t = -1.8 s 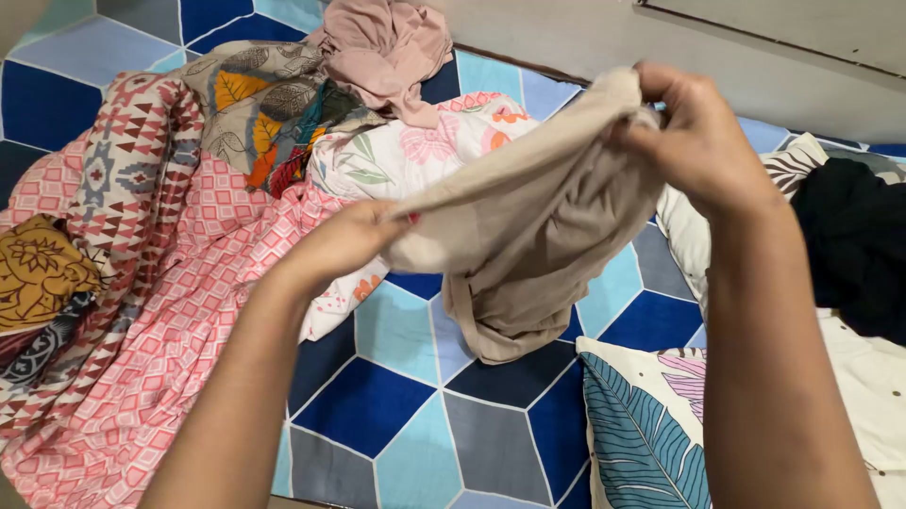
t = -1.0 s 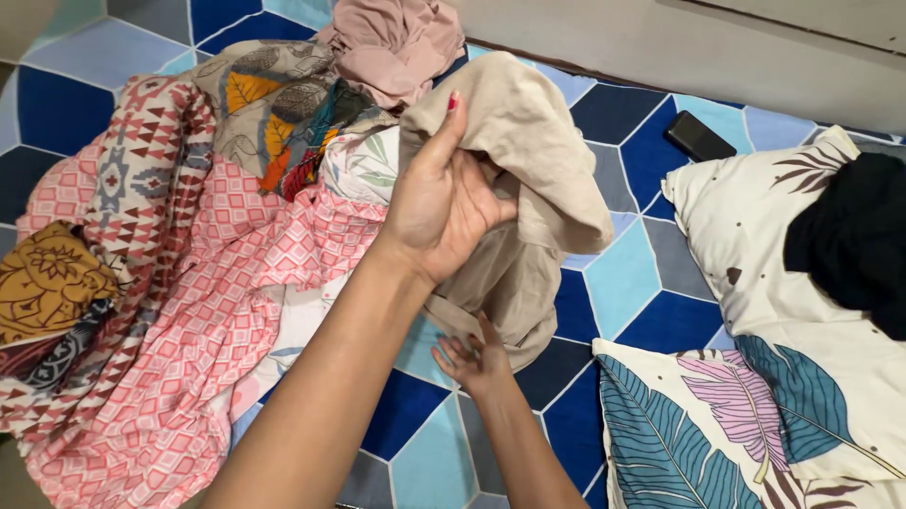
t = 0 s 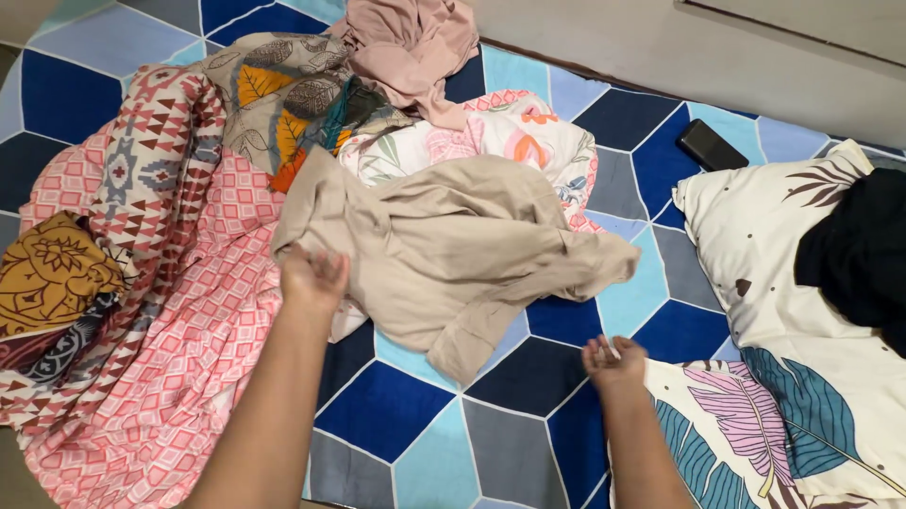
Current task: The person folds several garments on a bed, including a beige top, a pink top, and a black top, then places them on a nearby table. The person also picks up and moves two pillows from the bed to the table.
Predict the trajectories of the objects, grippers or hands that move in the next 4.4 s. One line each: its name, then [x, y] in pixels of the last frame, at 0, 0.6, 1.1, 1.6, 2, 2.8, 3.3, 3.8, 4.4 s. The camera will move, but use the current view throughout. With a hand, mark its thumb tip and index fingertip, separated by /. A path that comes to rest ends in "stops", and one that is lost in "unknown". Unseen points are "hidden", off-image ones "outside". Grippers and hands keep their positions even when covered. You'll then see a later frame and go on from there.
beige top: [453, 252] [448, 239] [442, 233] [448, 242] [463, 244] [432, 268] [442, 286] [566, 323] [576, 335]
left hand: [295, 242]/[310, 245] [444, 299]/[450, 293] [442, 296]/[451, 287] [448, 308]/[461, 302] [482, 307]/[488, 299] [570, 334]/[572, 300] [572, 352]/[557, 322] [434, 377]/[442, 354] [476, 360]/[500, 323]
right hand: [619, 339]/[611, 338] [458, 302]/[468, 320] [453, 313]/[466, 324] [507, 345]/[501, 329] [585, 336]/[556, 301] [605, 332]/[604, 284] [648, 341]/[642, 315] [839, 405]/[852, 393] [905, 453]/outside

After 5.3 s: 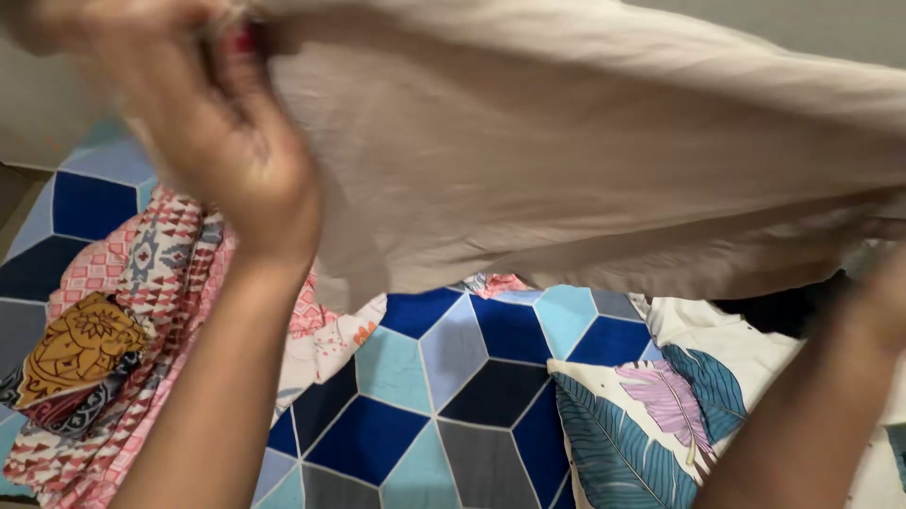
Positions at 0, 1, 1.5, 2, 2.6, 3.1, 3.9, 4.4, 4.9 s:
beige top: [524, 156] [509, 91] [460, 310] [458, 361] [456, 378] [452, 364] [431, 352] [418, 345] [420, 348]
left hand: [275, 82]/[254, 72] [306, 89]/[296, 61] [329, 442]/[351, 418] [349, 447]/[342, 428] [340, 377]/[307, 357] [346, 362]/[328, 356] [319, 475]/[311, 456] [315, 374]/[300, 375] [296, 370]/[293, 372]
right hand: [742, 172]/[747, 183] [727, 136]/[762, 95] [576, 442]/[575, 430] [563, 505]/[564, 502] outside/[553, 508] [490, 453]/[483, 426] [394, 227]/[395, 229] [375, 255]/[372, 247] [409, 267]/[410, 260]

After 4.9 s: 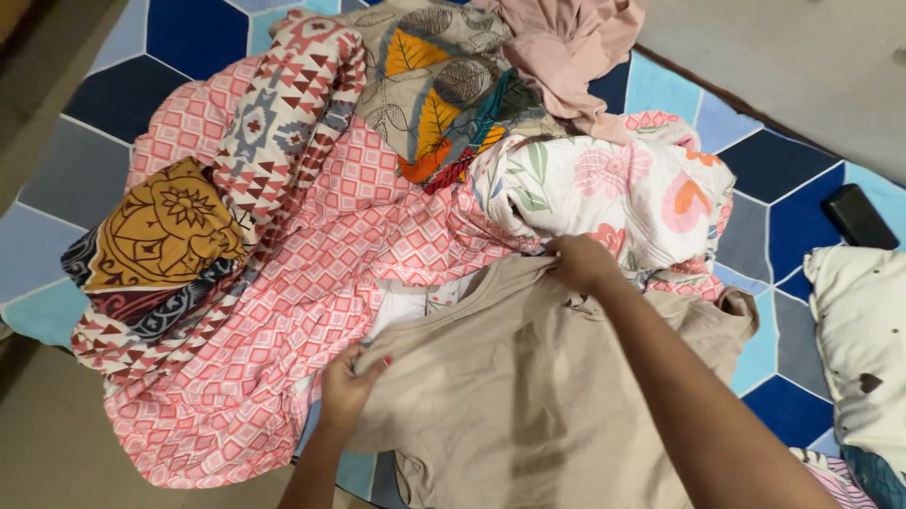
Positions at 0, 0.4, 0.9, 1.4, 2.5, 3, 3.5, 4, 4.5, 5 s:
beige top: [538, 389] [572, 343] [619, 436] [672, 437] [689, 315] [615, 319] [572, 321] [509, 381] [523, 345] [410, 283]
left hand: [387, 357]/[381, 356] [384, 253]/[388, 249] [618, 276]/[628, 273] [705, 362]/[696, 276] [545, 304]/[556, 283] unknown
right hand: [549, 276]/[549, 263] [685, 226]/[663, 240] [644, 346]/[613, 280] [744, 312]/[749, 272] outside unknown

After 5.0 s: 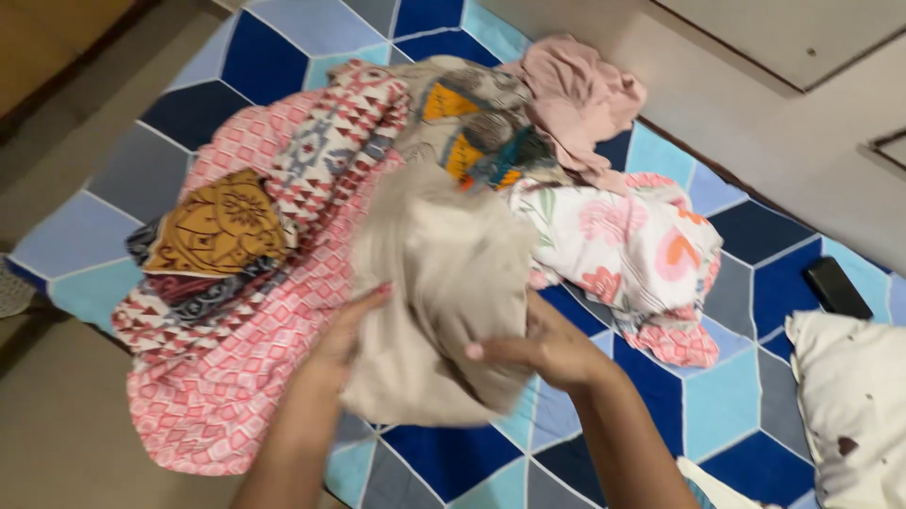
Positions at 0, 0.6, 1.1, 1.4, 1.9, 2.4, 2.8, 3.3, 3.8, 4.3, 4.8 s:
beige top: [439, 297] [233, 257] [198, 265] [218, 245] stops
pink top: [580, 99] [580, 99] [580, 99] [576, 102] [520, 206] [506, 286] [621, 323] [687, 443] [793, 471] [668, 260] [795, 309]
left hand: [388, 293]/[402, 283] [200, 292]/[116, 314] [323, 237]/[284, 170] [487, 257]/[518, 211] [510, 281]/[527, 272] [423, 288]/[442, 254] outside/[672, 397] [599, 377]/[575, 338] [664, 478]/[651, 461] [641, 137]/[601, 154] outside
right hand: [479, 353]/[477, 281] [256, 231]/[291, 229] [466, 172]/[470, 154] [589, 184]/[610, 171] [664, 348]/[629, 321] outside/[632, 463] [672, 457]/[664, 399] outside outside outside outside

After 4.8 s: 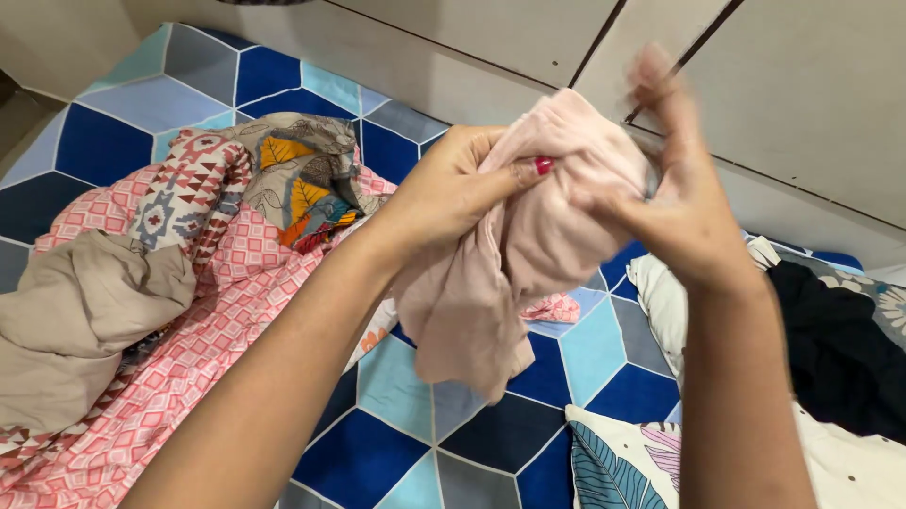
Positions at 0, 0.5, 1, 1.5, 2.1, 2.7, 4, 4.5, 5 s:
pink top: [517, 233] [541, 166] [409, 345] [241, 226] [90, 294] [66, 304] hidden hidden hidden
black top: [842, 346] [842, 346] [842, 346] [842, 346] [842, 346] [842, 346] [842, 346] [834, 357] [728, 338]
left hand: [548, 164]/[566, 163] [428, 258]/[414, 245] [378, 354]/[406, 312] [204, 186]/[168, 115] outside [47, 348]/outside [738, 332]/[759, 283] [696, 326]/[715, 290] [600, 305]/[612, 319]
right hand: [576, 196]/[611, 86] [663, 4]/outside [520, 176]/[552, 165] [245, 246]/[260, 213] [85, 384]/outside [136, 306]/[76, 246] [745, 360]/[793, 317] [788, 374]/[815, 375] [656, 448]/[634, 432]

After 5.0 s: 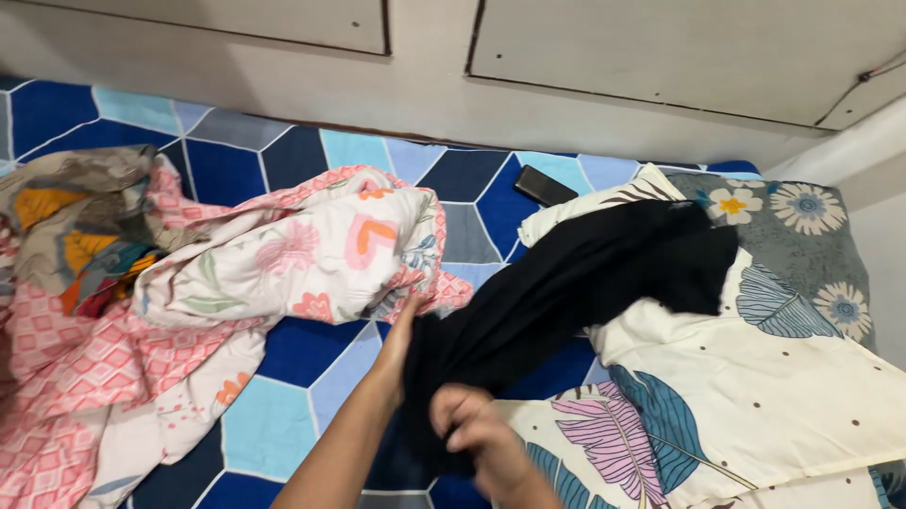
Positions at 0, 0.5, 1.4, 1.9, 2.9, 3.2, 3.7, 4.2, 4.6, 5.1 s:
black top: [566, 290] [421, 365] [316, 398] [305, 419] [322, 320] [283, 292] [275, 344] [225, 380] [237, 379] [258, 369]
left hand: [419, 297]/[447, 303] [316, 435]/[335, 438] [189, 443]/[189, 391] outside/[16, 392] unknown
right hand: [462, 447]/[449, 432] outside/[320, 422] [176, 424]/[190, 381] [86, 494]/[134, 441] [295, 426]/[299, 392] [298, 394]/[302, 379] [365, 345]/[368, 318] outside outside outside

